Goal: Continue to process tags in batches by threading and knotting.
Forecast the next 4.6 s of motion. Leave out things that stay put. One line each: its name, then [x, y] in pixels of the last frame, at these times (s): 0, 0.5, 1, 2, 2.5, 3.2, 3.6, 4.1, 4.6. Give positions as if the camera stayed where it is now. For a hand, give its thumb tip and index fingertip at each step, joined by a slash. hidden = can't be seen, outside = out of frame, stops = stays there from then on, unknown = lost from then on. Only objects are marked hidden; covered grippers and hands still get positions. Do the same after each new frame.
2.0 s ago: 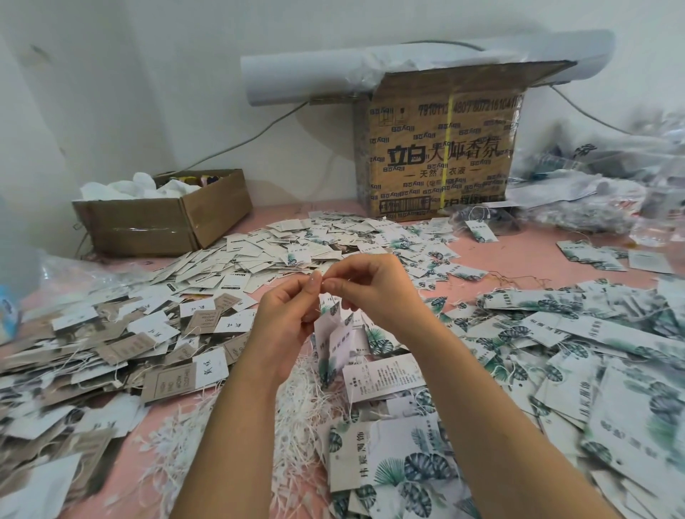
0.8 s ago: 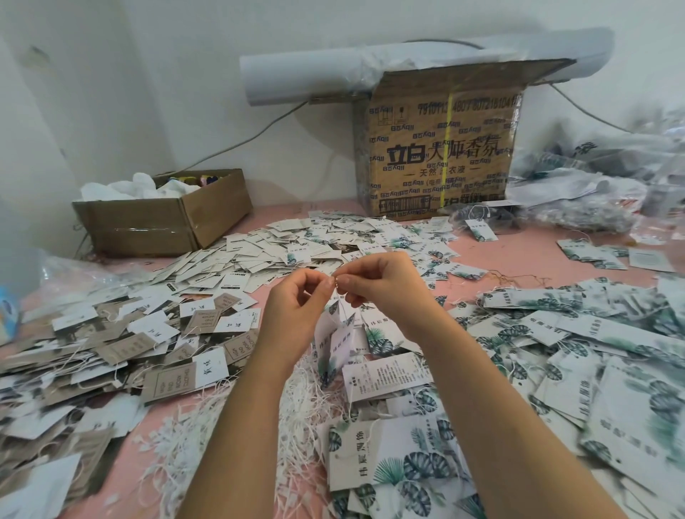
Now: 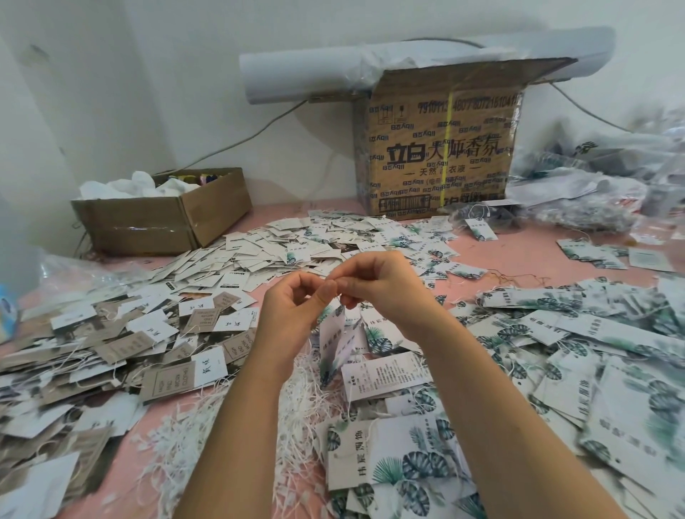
strung pair of leaf-print tags: [337, 340] [339, 342] [339, 336] [423, 372] [418, 415] [409, 422] stops
thin white tag string: hidden hidden hidden hidden [303, 358] [323, 336] [322, 319] [324, 306] [342, 284]
left hand: [338, 281]/[332, 288] [341, 293]/[336, 287] [338, 317]/[334, 283] [298, 338]/[297, 327] [298, 354]/[304, 355] [323, 309]/[326, 312] [322, 291]/[323, 299] [325, 284]/[329, 284] [323, 288]/[327, 298]
right hand: [332, 285]/[326, 284] [330, 283]/[327, 286] [350, 272]/[346, 272] [406, 332]/[401, 344] [345, 389]/[366, 402] [327, 321]/[330, 332] [319, 303]/[323, 316] [313, 302]/[318, 309] [358, 262]/[356, 266]

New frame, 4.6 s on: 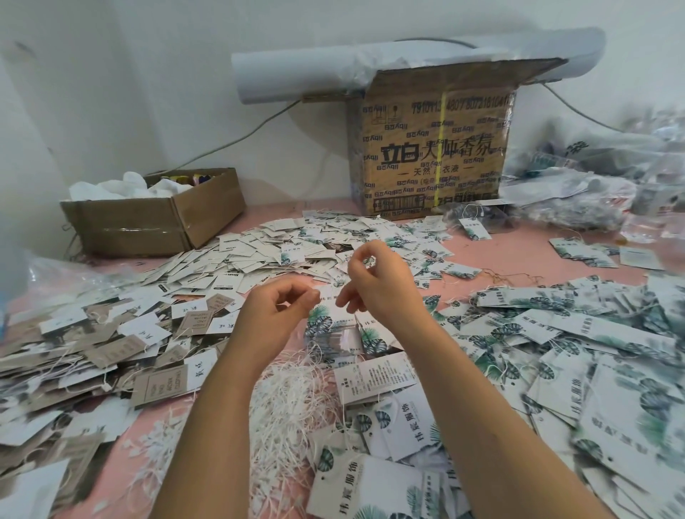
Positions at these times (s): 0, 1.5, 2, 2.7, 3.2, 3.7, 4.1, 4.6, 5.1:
white leaf-print tag: [330, 310] [332, 306] [332, 307] [307, 295] [301, 295] [302, 296] [302, 296] [306, 298] [342, 300]
left hand: [317, 289]/[321, 299] [322, 329]/[328, 320] [321, 327]/[326, 320] [307, 300]/[309, 308] [301, 302]/[303, 302] [301, 303]/[304, 301] [301, 304]/[304, 302] [306, 306]/[307, 302] [337, 311]/[340, 302]
right hand: [352, 263]/[350, 267] [346, 314]/[364, 327] [350, 313]/[367, 327] [333, 298]/[342, 315] [374, 326]/[392, 324] [380, 338]/[399, 327] [377, 330]/[404, 322] [385, 306]/[398, 313] [359, 278]/[374, 299]

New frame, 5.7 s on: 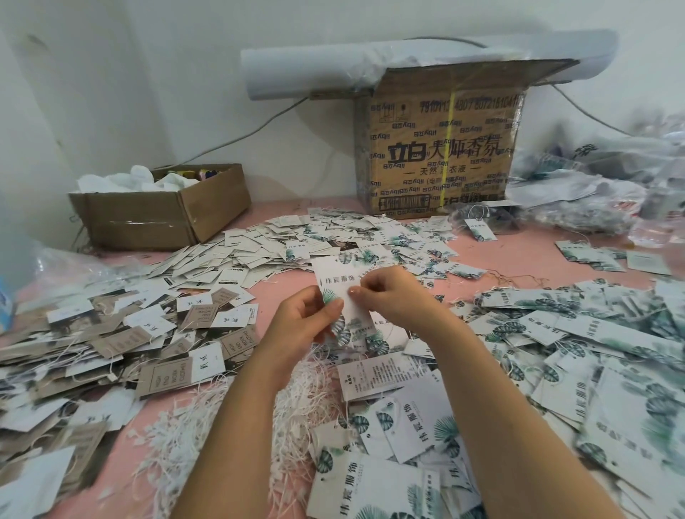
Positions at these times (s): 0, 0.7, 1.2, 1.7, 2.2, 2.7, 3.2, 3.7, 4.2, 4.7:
white leaf-print tag: [342, 300] [337, 301] [341, 302] [348, 314] [346, 311] [337, 297] [327, 293] [327, 321] [340, 330] [338, 331]
white leaf-print tag: [355, 304] [342, 302] [345, 303] [353, 314] [351, 313] [345, 302] [338, 294] [337, 321] [351, 333] [352, 332]
thin white tag string: hidden [359, 261] [350, 258] [355, 264] [340, 272] [334, 267] [337, 268] [330, 277] [338, 277] [340, 277]
left hand: [343, 301]/[347, 297] [338, 275]/[341, 264] [345, 278]/[346, 255] [356, 277]/[360, 262] [335, 271]/[342, 271] [326, 260]/[329, 264] [293, 262]/[300, 259] [273, 258]/[276, 258] [330, 267]/[327, 255] [337, 264]/[324, 249]
right hand: [347, 287]/[366, 306] [363, 260]/[360, 261] [354, 259]/[349, 263] [357, 262]/[352, 267] [339, 274]/[340, 276] [339, 272]/[346, 283] [375, 264]/[388, 288] [387, 268]/[375, 271] [336, 275]/[336, 273] [337, 269]/[337, 271]

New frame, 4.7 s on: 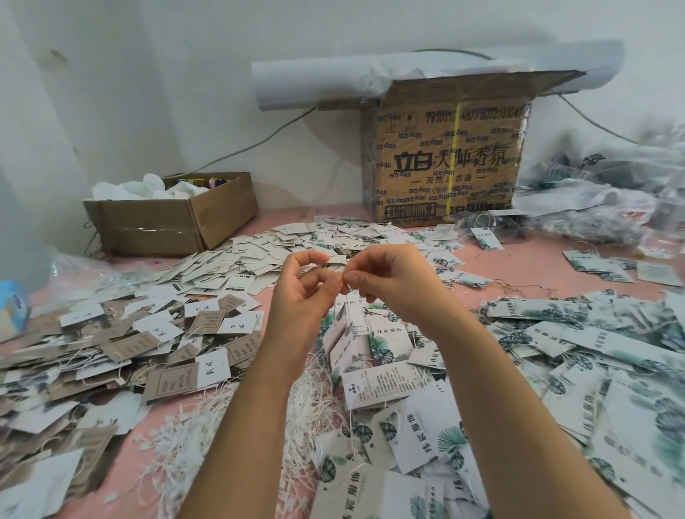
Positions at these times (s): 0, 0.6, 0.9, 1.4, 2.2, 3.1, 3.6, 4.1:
white leaf-print tag: [342, 339] [342, 339] [343, 338] [343, 339] [346, 333] [353, 316] [397, 387] [390, 437]
white leaf-print tag: [355, 340] [354, 341] [354, 340] [355, 341] [351, 334] [357, 318] [400, 390] [392, 438]
left hand: [342, 273]/[330, 258] [339, 270]/[331, 258] [344, 273]/[336, 258] [347, 273]/[333, 257] [372, 346]/[351, 281] [349, 303]/[331, 268] [323, 322]/[320, 333] [342, 363]/[332, 361]
right hand: [342, 278]/[342, 280] [343, 274]/[341, 277] [343, 272]/[342, 277] [342, 277]/[344, 277] [355, 251]/[356, 258] [348, 301]/[347, 300] [377, 373]/[369, 373] [347, 425]/[361, 420]

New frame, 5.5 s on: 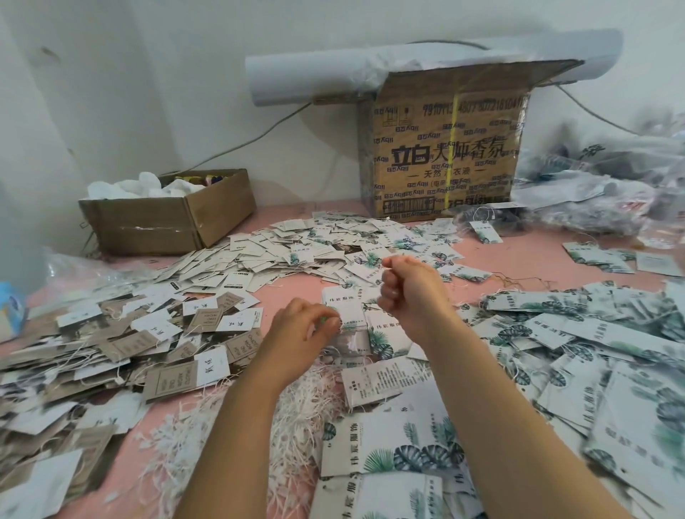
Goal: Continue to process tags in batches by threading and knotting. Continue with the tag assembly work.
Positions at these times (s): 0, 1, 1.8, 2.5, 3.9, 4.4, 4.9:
white leaf-print tag: [344, 307] [344, 307] [351, 301] [325, 279] [319, 288] [337, 300] [323, 284]
white leaf-print tag: hidden hidden hidden hidden [391, 298] [361, 289] [328, 285]
left hand: [337, 317]/[343, 315] [340, 344]/[338, 300] [334, 339]/[334, 300] [323, 296]/[328, 310] [318, 300]/[318, 299] [343, 318]/[344, 312] [334, 306]/[342, 293]
right hand: [388, 260]/[380, 265] [353, 314]/[372, 327] [361, 305]/[369, 327] [353, 293]/[353, 320] [383, 286]/[399, 304] [351, 276]/[382, 294] [360, 277]/[349, 260]

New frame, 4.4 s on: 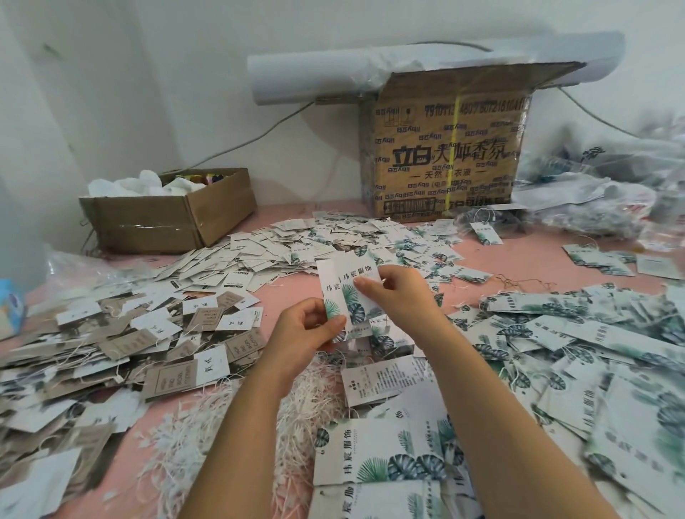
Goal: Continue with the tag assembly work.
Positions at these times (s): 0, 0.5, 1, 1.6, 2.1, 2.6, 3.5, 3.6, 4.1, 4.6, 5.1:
white leaf-print tag: [338, 300] [324, 284] [335, 297] [348, 299] [353, 297] [350, 300] [355, 301] [356, 301] [351, 300] [339, 303] [313, 317]
white leaf-print tag: [362, 289] [329, 285] [340, 297] [350, 299] [355, 297] [352, 300] [358, 300] [358, 301] [354, 300] [342, 303] [319, 315]
thin white tag string: hidden hidden hidden hidden hidden [372, 258] [364, 258] [364, 258] [339, 267] [324, 277] [329, 277]
left hand: [344, 318]/[345, 312] [335, 306]/[343, 293] [336, 328]/[354, 313] [345, 325]/[357, 312] [351, 323]/[355, 308] [348, 323]/[344, 282] [355, 321]/[345, 258] [355, 321]/[347, 259] [333, 276]/[340, 269] [327, 276]/[327, 277] [277, 269]/[269, 268]
right hand: [352, 276]/[383, 294] [361, 277]/[350, 260] [400, 283]/[382, 262] [351, 315]/[329, 296] [360, 313]/[344, 312] [372, 256]/[368, 255] [365, 261]/[365, 266] [365, 260]/[363, 265] [342, 270]/[339, 274] [329, 278]/[330, 284] [374, 278]/[381, 291]

